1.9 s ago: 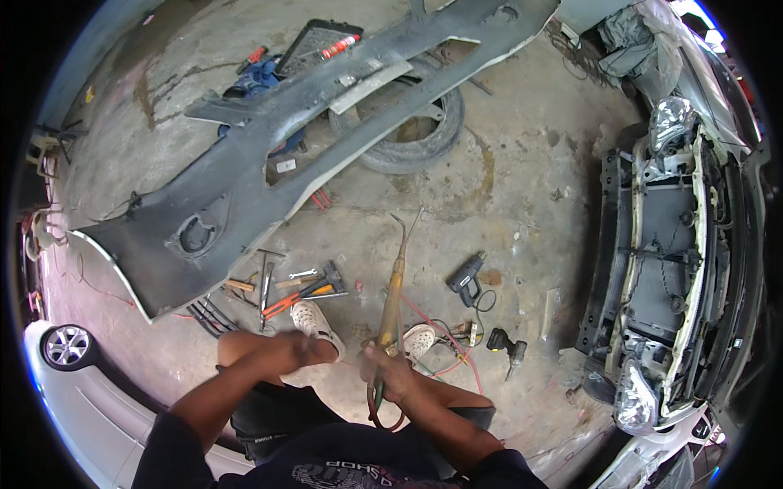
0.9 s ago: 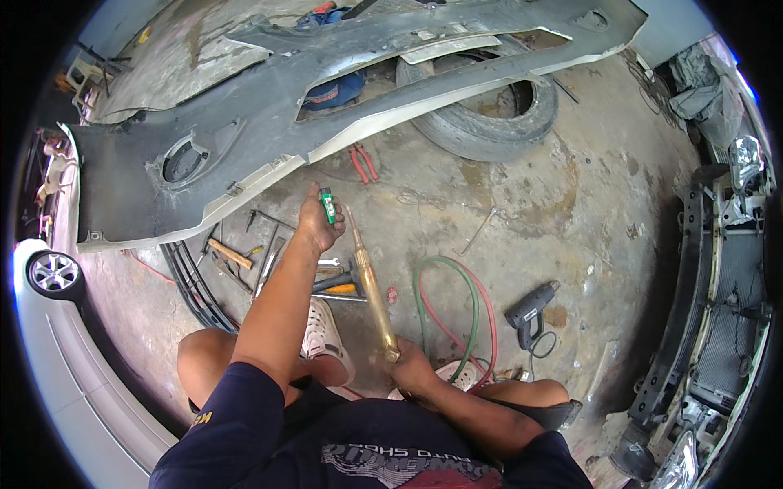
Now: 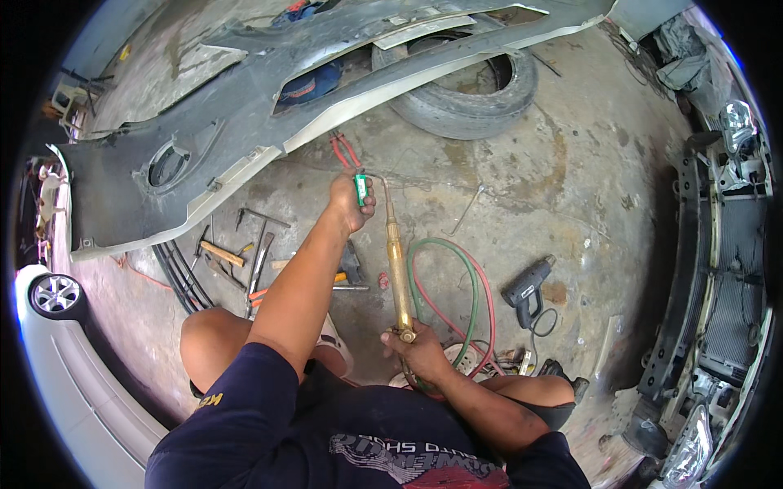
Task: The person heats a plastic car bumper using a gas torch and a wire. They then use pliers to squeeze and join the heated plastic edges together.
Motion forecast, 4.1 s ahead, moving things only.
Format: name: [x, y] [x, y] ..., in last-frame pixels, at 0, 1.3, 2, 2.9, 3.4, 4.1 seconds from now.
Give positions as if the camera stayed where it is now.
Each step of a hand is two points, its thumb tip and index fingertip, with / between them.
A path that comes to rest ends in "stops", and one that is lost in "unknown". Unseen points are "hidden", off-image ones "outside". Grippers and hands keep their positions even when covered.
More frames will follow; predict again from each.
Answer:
brass gas torch with hoses: [398, 271] [595, 240] [425, 189] [404, 216] [389, 222] [381, 225]
green lighter: [361, 188] [360, 243] stops
coil of thin wire: [414, 186] [386, 190] [300, 189] [273, 170] [265, 164] [266, 158]
left hand: [346, 171]/[360, 181] [374, 216]/[380, 209] [311, 227]/[318, 216] [289, 179]/[282, 158] [277, 165]/[272, 145] [269, 164]/[263, 144]
right hand: [380, 335]/[385, 334] [540, 327]/[551, 314] [416, 343]/[426, 332] [411, 350]/[421, 336] [406, 360]/[417, 350] [403, 359]/[413, 348]

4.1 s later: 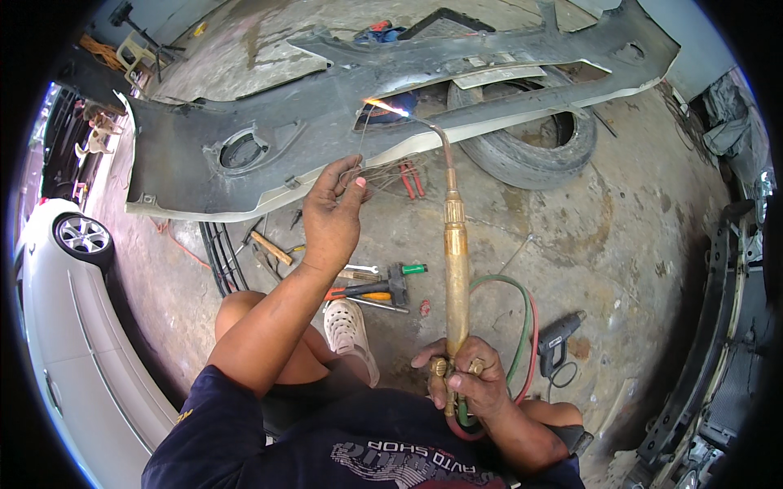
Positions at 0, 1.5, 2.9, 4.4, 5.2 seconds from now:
brass gas torch with hoses: [456, 257] [457, 260] [466, 296] [446, 290] [446, 290]
coil of thin wire: [384, 176] [390, 177] [352, 220] [361, 233] [369, 233]
left hand: [362, 178]/[357, 158] [366, 181]/[361, 160] [319, 241]/[350, 221] [323, 190]/[321, 152] [197, 207]/[199, 205]
right hand: [450, 377]/[460, 369] [450, 381]/[460, 378] [462, 349]/[465, 338] [366, 221]/[358, 224] [381, 225]/[372, 228]

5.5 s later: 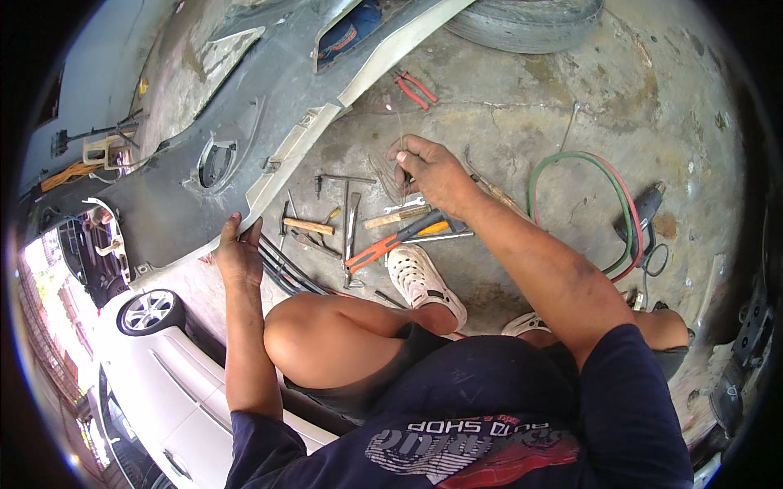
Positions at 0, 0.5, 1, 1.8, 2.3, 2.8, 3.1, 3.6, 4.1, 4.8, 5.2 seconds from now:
coil of thin wire: [391, 175] [377, 175] [350, 172] [329, 175] [330, 182] [329, 184] [328, 186] [334, 184] [336, 182] stops
left hand: [233, 216]/[233, 214] [223, 215]/[202, 210] [212, 209]/[201, 208] [210, 210]/[193, 208] [209, 210]/[194, 207] [209, 211]/[193, 209] [210, 212]/[193, 211] [214, 211]/[194, 208] [214, 211]/[197, 209] stops
right hand: [398, 157]/[388, 163] [378, 155]/[368, 164] [360, 151]/[350, 159] [348, 152]/[337, 158] [345, 151]/[336, 158] [342, 150]/[336, 156] [342, 154]/[336, 160] [348, 146]/[344, 149] [348, 146]/[343, 154] [359, 141]/[347, 147] [359, 140]/[350, 148]

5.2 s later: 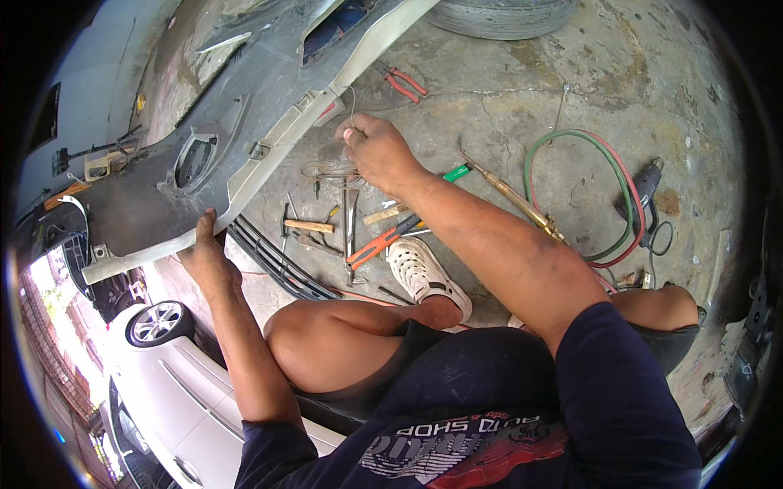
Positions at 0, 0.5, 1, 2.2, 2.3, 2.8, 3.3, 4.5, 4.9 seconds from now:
coil of thin wire: [330, 171] [336, 174] [344, 170] [444, 204] [447, 201] [525, 177] [504, 171] [364, 312] [380, 331]
left hand: [206, 211]/[199, 211] [210, 211]/[194, 208] [211, 211]/[192, 211] [403, 248]/[405, 207] [408, 247]/[409, 208] [482, 226]/[470, 200] [475, 193]/[455, 159] [367, 267]/[363, 235] [390, 327]/[384, 296]
right hand: [345, 132]/[338, 141] [344, 129]/[339, 136] [342, 122]/[337, 132] [441, 163]/[429, 171] [447, 159]/[434, 167] [543, 141]/[529, 142] [545, 134]/[527, 140] [454, 174]/[458, 171] [420, 106]/[410, 83]

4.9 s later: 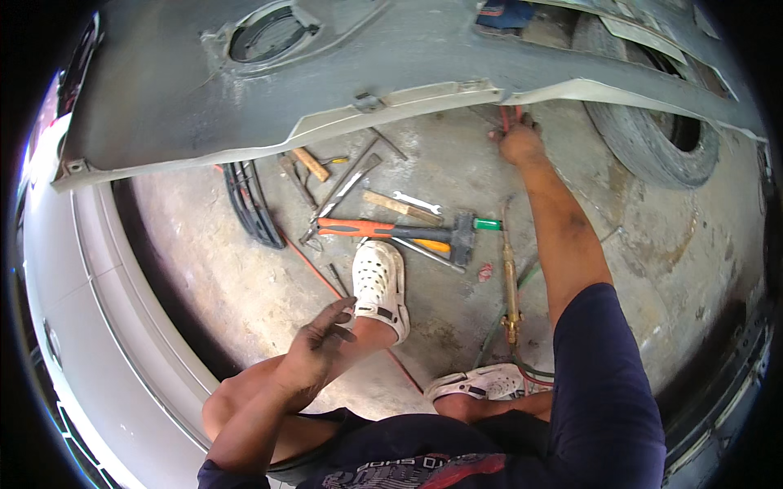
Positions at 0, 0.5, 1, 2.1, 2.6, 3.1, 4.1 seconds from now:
coil of thin wire: [333, 336] [335, 344] [337, 352] [452, 316] [466, 318] [509, 359] [545, 345]
red-handled pliers: [509, 119] [551, 120] [558, 201] [590, 369] [616, 435] [575, 444] [615, 447]
left hand: [345, 339]/[355, 303] [360, 345]/[367, 309] [353, 337]/[361, 297] [490, 264]/[494, 252] [488, 271]/[504, 272] [538, 313]/[550, 306] [521, 356]/[534, 337]
right hand: [501, 135]/[510, 108] [498, 122]/[503, 118] [518, 207]/[542, 203] [546, 331]/[544, 304] [564, 360]/[560, 308] [508, 368]/[521, 344] [558, 352]/[556, 340]

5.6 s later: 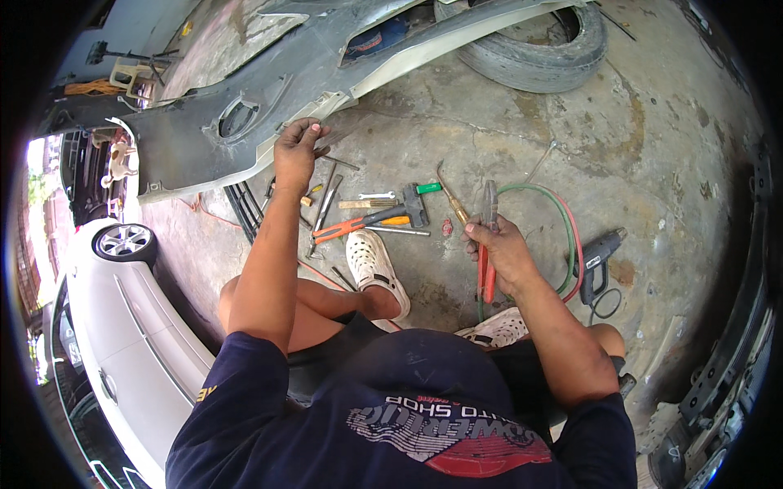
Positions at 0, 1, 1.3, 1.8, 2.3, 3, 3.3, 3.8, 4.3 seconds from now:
coil of thin wire: [328, 132] [348, 117] [348, 115] [428, 192] [428, 209] [429, 210] hidden hidden hidden
red-handled pliers: [488, 238] [493, 238] [488, 246] [464, 235] [461, 235] [461, 235] [451, 225] [438, 246] [439, 248]
left hand: [317, 124]/[319, 123] [326, 111]/[331, 99] [322, 111]/[328, 101] [414, 187]/[422, 176] [428, 203]/[435, 190] [432, 215]/[439, 202] [432, 201]/[426, 187] [412, 204]/[405, 206] [421, 201]/[414, 210]
right hand: [468, 228]/[469, 227] [472, 230]/[475, 223] [475, 245]/[476, 216] [468, 251]/[457, 228] [462, 251]/[451, 230] [447, 251]/[452, 241] [440, 248]/[449, 232] [447, 268]/[437, 234] [450, 268]/[441, 234]

